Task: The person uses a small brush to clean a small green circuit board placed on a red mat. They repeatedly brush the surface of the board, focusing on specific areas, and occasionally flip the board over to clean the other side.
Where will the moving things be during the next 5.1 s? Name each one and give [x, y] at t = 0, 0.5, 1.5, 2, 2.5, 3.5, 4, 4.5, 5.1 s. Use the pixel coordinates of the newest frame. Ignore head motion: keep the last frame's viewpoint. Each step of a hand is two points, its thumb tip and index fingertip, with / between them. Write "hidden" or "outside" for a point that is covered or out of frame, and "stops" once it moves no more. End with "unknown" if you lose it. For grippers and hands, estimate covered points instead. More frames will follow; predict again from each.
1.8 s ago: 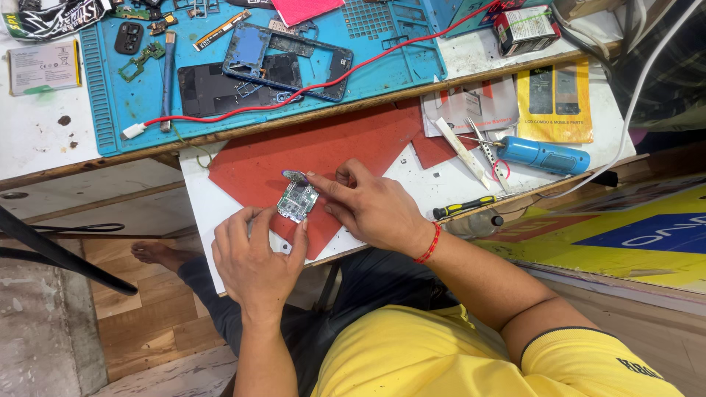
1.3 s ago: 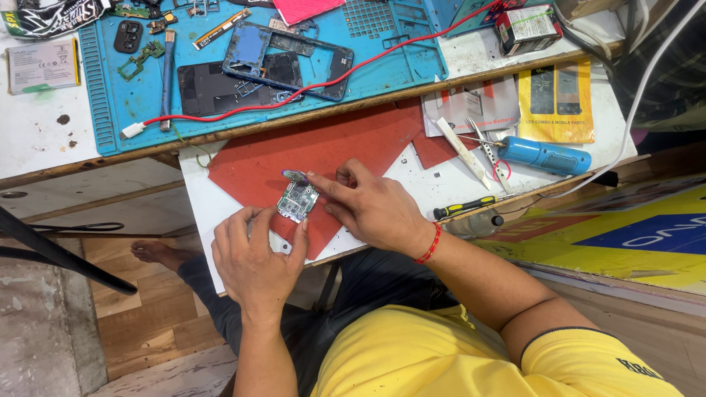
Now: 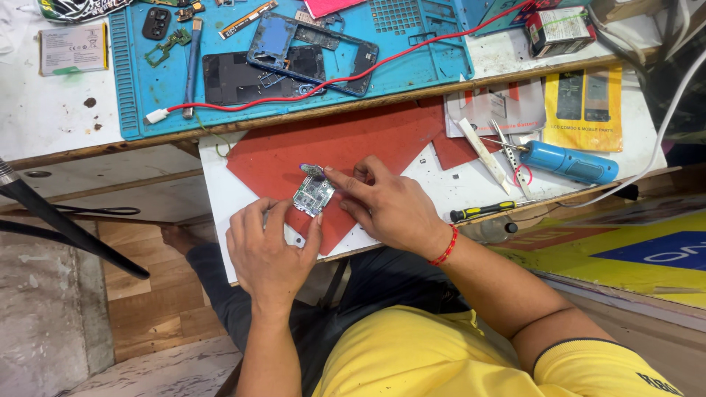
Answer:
small green circuit board: [313, 195] [314, 194] [323, 187] [320, 186] [312, 188] [302, 198] [302, 194] [297, 189] [293, 186]
purple and teal toothbrush: [318, 171] [318, 170] [327, 166] [348, 154] [338, 167] [328, 189] [287, 147] [297, 166] [293, 192]
left hand: [317, 219]/[288, 203] [318, 216]/[289, 203] [327, 209]/[298, 193] [332, 207]/[301, 190] [326, 208]/[296, 191] [307, 222]/[276, 204] [311, 218]/[278, 197] [305, 208]/[271, 195] [300, 211]/[269, 198]
right hand: [343, 207]/[326, 170] [345, 208]/[327, 170] [360, 204]/[337, 165] [370, 185]/[356, 155] [367, 179]/[345, 165] [365, 209]/[334, 184] [345, 152]/[294, 141] [352, 175]/[306, 161] [344, 189]/[299, 186]

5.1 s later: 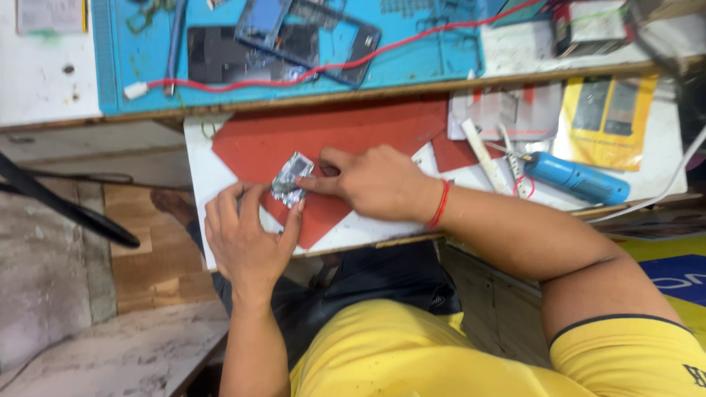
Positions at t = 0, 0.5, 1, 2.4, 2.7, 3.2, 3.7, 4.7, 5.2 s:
small green circuit board: [292, 179] [290, 184] [283, 181] [284, 179] [284, 177] [284, 169] [282, 165] [280, 170] [285, 184]
purple and teal toothbrush: [291, 185] [286, 161] [282, 183] [283, 162] [281, 165] [286, 154] [286, 181] [273, 187] [304, 178]
left hand: [298, 205]/[267, 189] [297, 203]/[265, 189] [290, 206]/[256, 190] [291, 199]/[253, 187] [289, 200]/[255, 186] [293, 192]/[259, 174] [290, 194]/[256, 171] [291, 204]/[248, 176] [290, 207]/[259, 189]
right hand: [344, 185]/[298, 180] [344, 176]/[297, 157] [336, 192]/[283, 185] [335, 176]/[293, 154] [335, 175]/[291, 156] [339, 165]/[295, 155] [337, 167]/[293, 162] [324, 198]/[283, 179] [339, 199]/[309, 177]

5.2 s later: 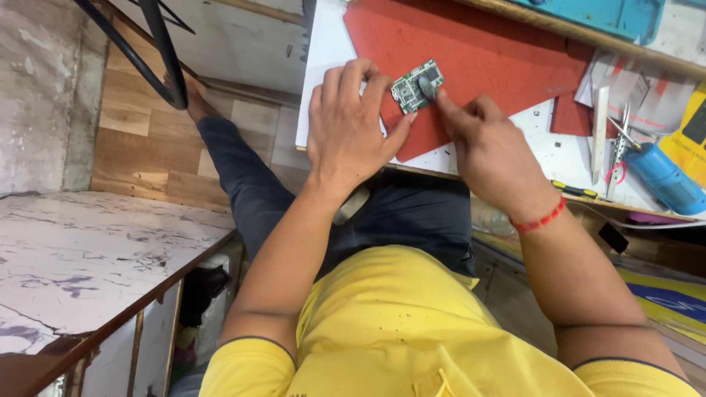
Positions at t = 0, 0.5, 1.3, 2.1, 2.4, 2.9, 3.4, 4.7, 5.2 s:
small green circuit board: [416, 88] [418, 86] [422, 82] [423, 81] [423, 81] [424, 77] [423, 81] [431, 86] [428, 78]
purple and teal toothbrush: [430, 92] [430, 75] [417, 80] [447, 57] [443, 62] [427, 79] [432, 71] [449, 69] [440, 68]
right hand: [458, 126]/[438, 92] [463, 121]/[435, 87] [468, 106]/[435, 73] [479, 104]/[454, 62] [478, 111]/[455, 63] [471, 112]/[442, 75] [471, 112]/[441, 78] [483, 123]/[457, 83] [481, 112]/[452, 67]

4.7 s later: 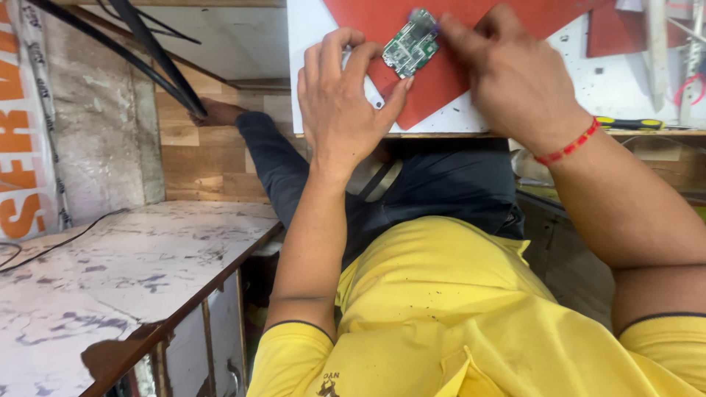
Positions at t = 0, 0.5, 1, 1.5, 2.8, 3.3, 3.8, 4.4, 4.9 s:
small green circuit board: [410, 47] [406, 39] [407, 44] [408, 44] [413, 40] [409, 38] [405, 37] [409, 17] [404, 33]
purple and teal toothbrush: [430, 23] [419, 24] [420, 39] [435, 23] [423, 20] [419, 4] [408, 4] [405, 24] [398, 44]
left hand: [405, 85]/[378, 54] [402, 77]/[374, 47] [401, 85]/[375, 57] [401, 85]/[376, 57] [404, 83]/[379, 48] [401, 80]/[375, 42] [398, 78]/[366, 36] [410, 75]/[366, 18] [409, 64]/[370, 35]
right hand: [478, 77]/[443, 38] [473, 65]/[434, 20] [482, 58]/[439, 26] [485, 56]/[446, 26] [480, 30]/[431, 22] [473, 32]/[425, 16] [460, 34]/[411, 19] [468, 42]/[418, 18] [466, 49]/[414, 33]

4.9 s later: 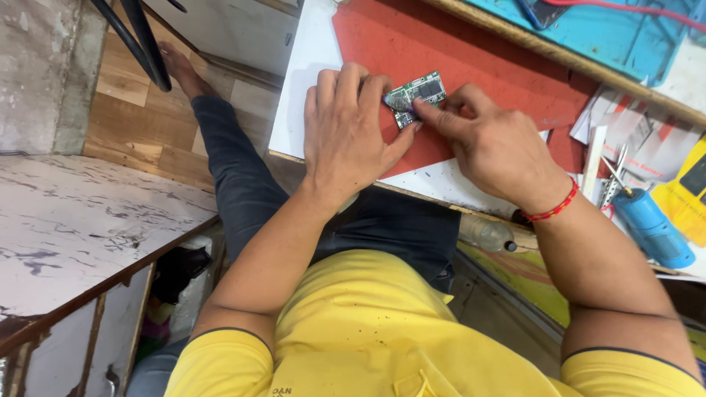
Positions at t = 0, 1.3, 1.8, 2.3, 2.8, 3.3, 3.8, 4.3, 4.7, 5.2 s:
small green circuit board: [416, 98] [418, 100] [415, 100] [418, 103] [427, 116] [437, 111] [422, 100] [405, 111] [398, 115] [398, 114]
purple and teal toothbrush: [406, 104] [432, 78] [420, 85] [421, 111] [413, 127] [413, 110] [433, 110] [419, 121] [437, 105] [432, 106]
left hand: [412, 126]/[385, 89] [411, 127]/[389, 92] [411, 127]/[388, 85] [406, 135]/[391, 94] [415, 146]/[395, 111] [417, 147]/[395, 99] [412, 131]/[395, 97] [386, 138]/[376, 117] stops
right hand: [463, 129]/[424, 100] [474, 120]/[436, 93] [459, 118]/[426, 91] [456, 161]/[429, 119] [455, 162]/[428, 112] [438, 145]/[422, 103] [446, 154]/[436, 111] [433, 161]/[420, 127] [450, 156]/[439, 116] [449, 157]/[436, 112]

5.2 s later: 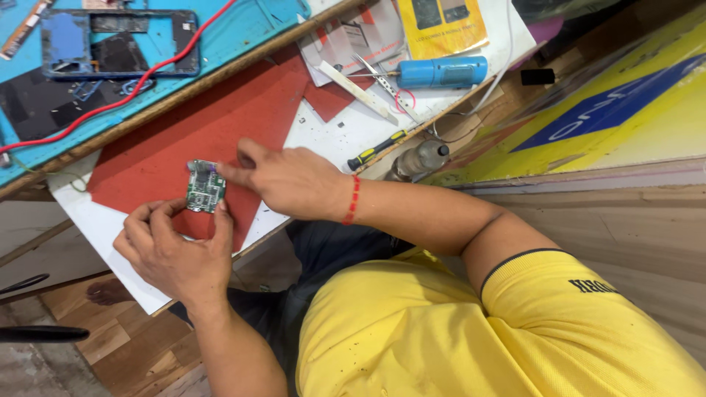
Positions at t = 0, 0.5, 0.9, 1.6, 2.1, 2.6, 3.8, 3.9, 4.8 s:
small green circuit board: [205, 189] [200, 188] [192, 186] [194, 187] [193, 190] [189, 184] [180, 182] [195, 188] [171, 181]
purple and teal toothbrush: [208, 168] [202, 171] [197, 162] [199, 159] [198, 175] [193, 188] [217, 184] [196, 185] [192, 161]
left hand: [219, 212]/[188, 212] [217, 209]/[178, 209] [213, 205]/[174, 206] [214, 203]/[175, 204] [214, 203]/[173, 203] [211, 203]/[170, 204] [205, 207]/[156, 196] [215, 210]/[165, 197] [198, 202]/[152, 198]
right hand: [263, 182]/[220, 165] [258, 185]/[215, 168] [254, 167]/[210, 159] [255, 167]/[210, 157] [255, 179]/[208, 176] [248, 187]/[207, 186] [275, 184]/[230, 179] [243, 184]/[204, 181] [245, 163]/[200, 157]

